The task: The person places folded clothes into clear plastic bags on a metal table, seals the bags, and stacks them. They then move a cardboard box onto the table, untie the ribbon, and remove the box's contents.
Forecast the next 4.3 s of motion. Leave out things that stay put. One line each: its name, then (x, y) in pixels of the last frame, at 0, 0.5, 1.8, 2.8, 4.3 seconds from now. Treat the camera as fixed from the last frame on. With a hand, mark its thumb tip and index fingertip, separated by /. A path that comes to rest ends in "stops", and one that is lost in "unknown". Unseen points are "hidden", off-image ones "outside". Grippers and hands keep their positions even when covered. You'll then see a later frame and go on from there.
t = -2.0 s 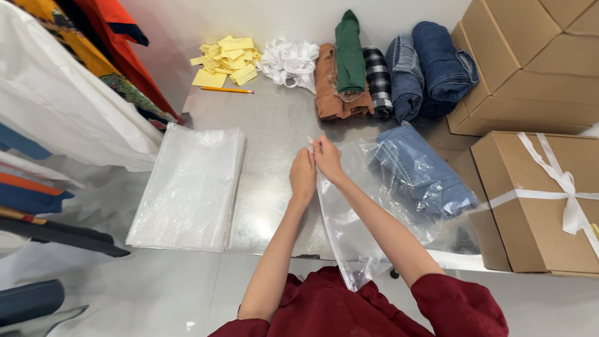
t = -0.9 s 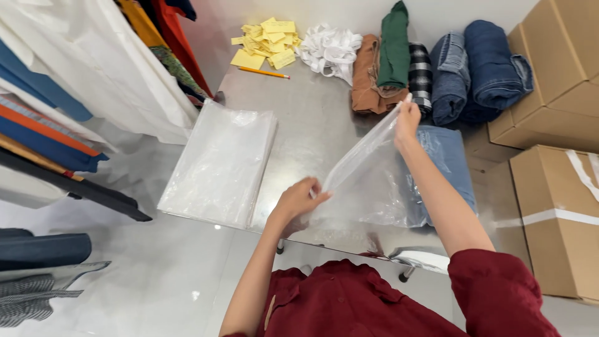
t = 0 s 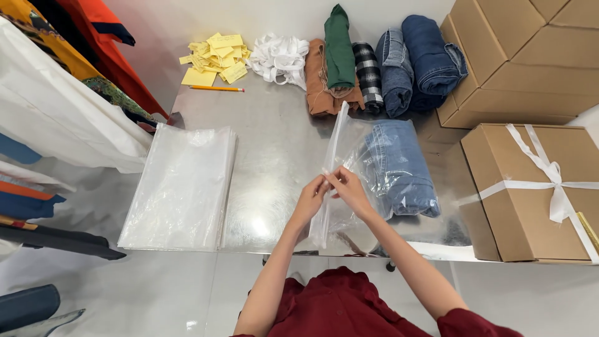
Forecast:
clear plastic zip bag: (373, 173) (366, 173) (329, 189) (323, 183) (344, 173)
folded light blue jeans: (401, 168) (401, 168) (392, 172) (390, 171) (317, 185)
left hand: (329, 181)/(330, 189) (307, 175)/(308, 181) (404, 162)/(382, 170) (384, 165)/(375, 173) (305, 169)/(288, 174)
right hand: (325, 173)/(327, 182) (346, 172)/(344, 180) (407, 169)/(403, 173) (431, 163)/(426, 167) (440, 160)/(436, 163)

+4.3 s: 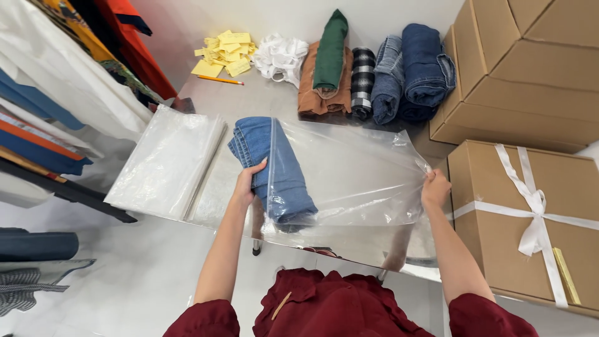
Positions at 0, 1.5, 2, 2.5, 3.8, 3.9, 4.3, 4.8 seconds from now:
clear plastic zip bag: (344, 176) (367, 219) (359, 226) (352, 231) (352, 231) (352, 231) (352, 231) (343, 216)
folded light blue jeans: (273, 171) (236, 147) (231, 85) (290, 81) (429, 33) (426, 43) stops
left hand: (271, 157)/(263, 161) (238, 142)/(241, 148) (243, 86)/(243, 86) (304, 69)/(305, 81) (408, 50)/(395, 58) (392, 52)/(383, 60) (327, 126)/(326, 124) (296, 157)/(296, 146)
right hand: (431, 172)/(428, 175) (338, 125)/(338, 125) (334, 132)/(343, 118) (298, 115)/(326, 108) (432, 86)/(434, 91) (440, 89)/(442, 92) (423, 133)/(423, 133) (353, 188)/(363, 182)

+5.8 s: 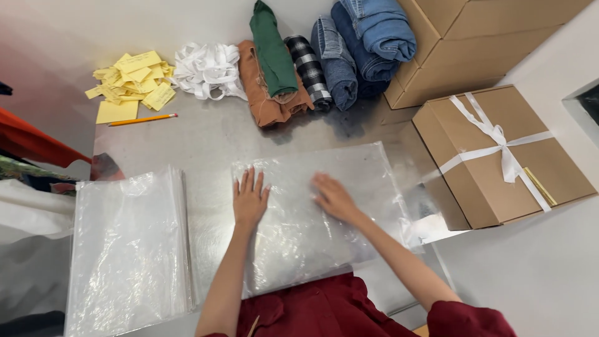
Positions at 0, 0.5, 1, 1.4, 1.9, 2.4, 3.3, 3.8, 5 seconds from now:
clear plastic zip bag: (321, 217) (313, 214) (319, 217) (307, 209) (302, 206) (304, 201) (304, 198) (303, 194) (329, 187)
left hand: (271, 186)/(263, 173) (267, 167)/(257, 155) (266, 167)/(255, 156) (262, 164)/(251, 153) (262, 169)/(254, 152) (291, 205)/(286, 190) (303, 236)/(289, 220) (244, 237)/(222, 230) (345, 198)/(341, 203)
right hand: (314, 197)/(310, 180) (305, 172)/(301, 157) (362, 147)/(369, 133) (295, 201)/(294, 181) (379, 197)/(386, 183) (370, 217)/(367, 203) (382, 217)/(377, 202) (385, 215)/(379, 201) (344, 234)/(347, 239)

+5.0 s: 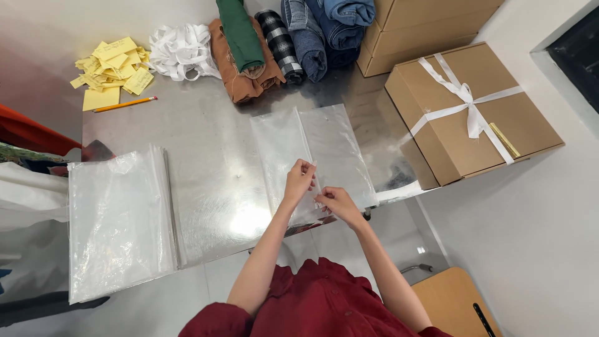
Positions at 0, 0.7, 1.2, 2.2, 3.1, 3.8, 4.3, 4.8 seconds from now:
clear plastic zip bag: (314, 161) (311, 167) (313, 168) (323, 165) (324, 166) (322, 162) (321, 163) (324, 168)
left hand: (315, 165)/(313, 170) (302, 202)/(306, 213) (311, 205)/(316, 215) (283, 203)/(278, 215) (315, 189)/(316, 184) (315, 192)/(311, 177) (310, 191)/(303, 175) (298, 189)/(295, 190)
right hand: (315, 198)/(318, 203) (308, 203)/(309, 210) (310, 200)/(310, 198) (349, 94)/(348, 99) (356, 168)/(355, 159) (323, 186)/(319, 172) (350, 180)/(363, 163) (354, 181)/(362, 180)

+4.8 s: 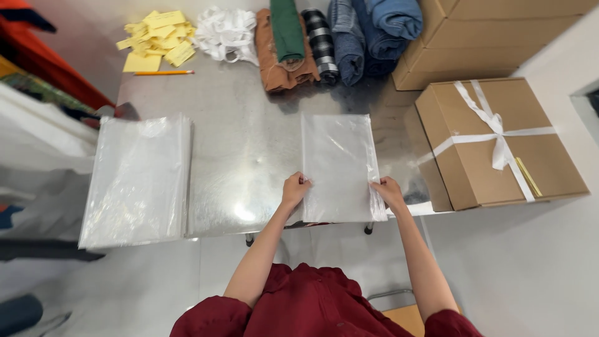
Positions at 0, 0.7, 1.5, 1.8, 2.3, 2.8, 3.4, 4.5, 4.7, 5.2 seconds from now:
clear plastic zip bag: (341, 167) (279, 185) (157, 176) (160, 175) (166, 177) (169, 178) (156, 166) (151, 172) stops
left hand: (310, 181)/(307, 183) (251, 190)/(245, 192) (112, 193)/(106, 193) (131, 177)/(120, 161) (157, 140)/(153, 126) (154, 144)/(148, 128) (135, 163)/(137, 150) (142, 171)/(147, 161) (198, 156)/(212, 151) (344, 154)/(354, 159)
right hand: (368, 185)/(375, 186) (307, 178)/(309, 177) (194, 165)/(203, 166) (195, 166)/(200, 168) (165, 144)/(171, 127) (174, 146)/(180, 126) (150, 176)/(154, 156) (221, 168)/(218, 154) (305, 170)/(302, 161) (480, 232)/(479, 225)

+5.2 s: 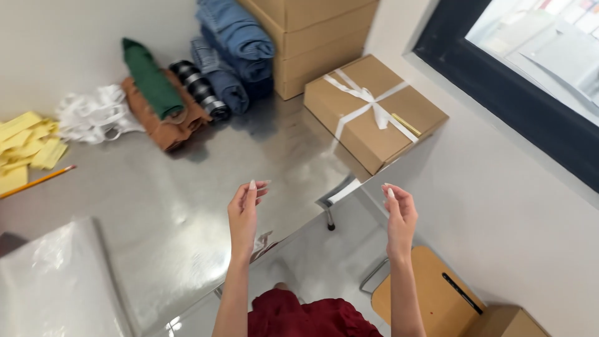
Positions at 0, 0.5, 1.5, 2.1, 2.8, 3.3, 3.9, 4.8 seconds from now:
cardboard box tied with white ribbon: (374, 110) (374, 110) (374, 110) (377, 111) (281, 170) (233, 186) (231, 181) (237, 177)
yellow paper note strip: (405, 124) (405, 124) (405, 124) (405, 124) (405, 124) (333, 134) (246, 146) (45, 195)
left hand: (253, 184)/(265, 184) (306, 110)/(315, 113) (343, 97)/(350, 100) (346, 112)/(353, 115) (265, 192)/(269, 191) (217, 202)/(221, 203) (221, 180)/(229, 179) (69, 217)/(67, 216)
right hand: (390, 192)/(388, 186) (386, 113)/(390, 111) (372, 95)/(366, 104) (368, 100)/(368, 100) (268, 157)/(266, 157) (239, 161)/(231, 155) (255, 145)/(252, 141) (138, 175)/(145, 155)

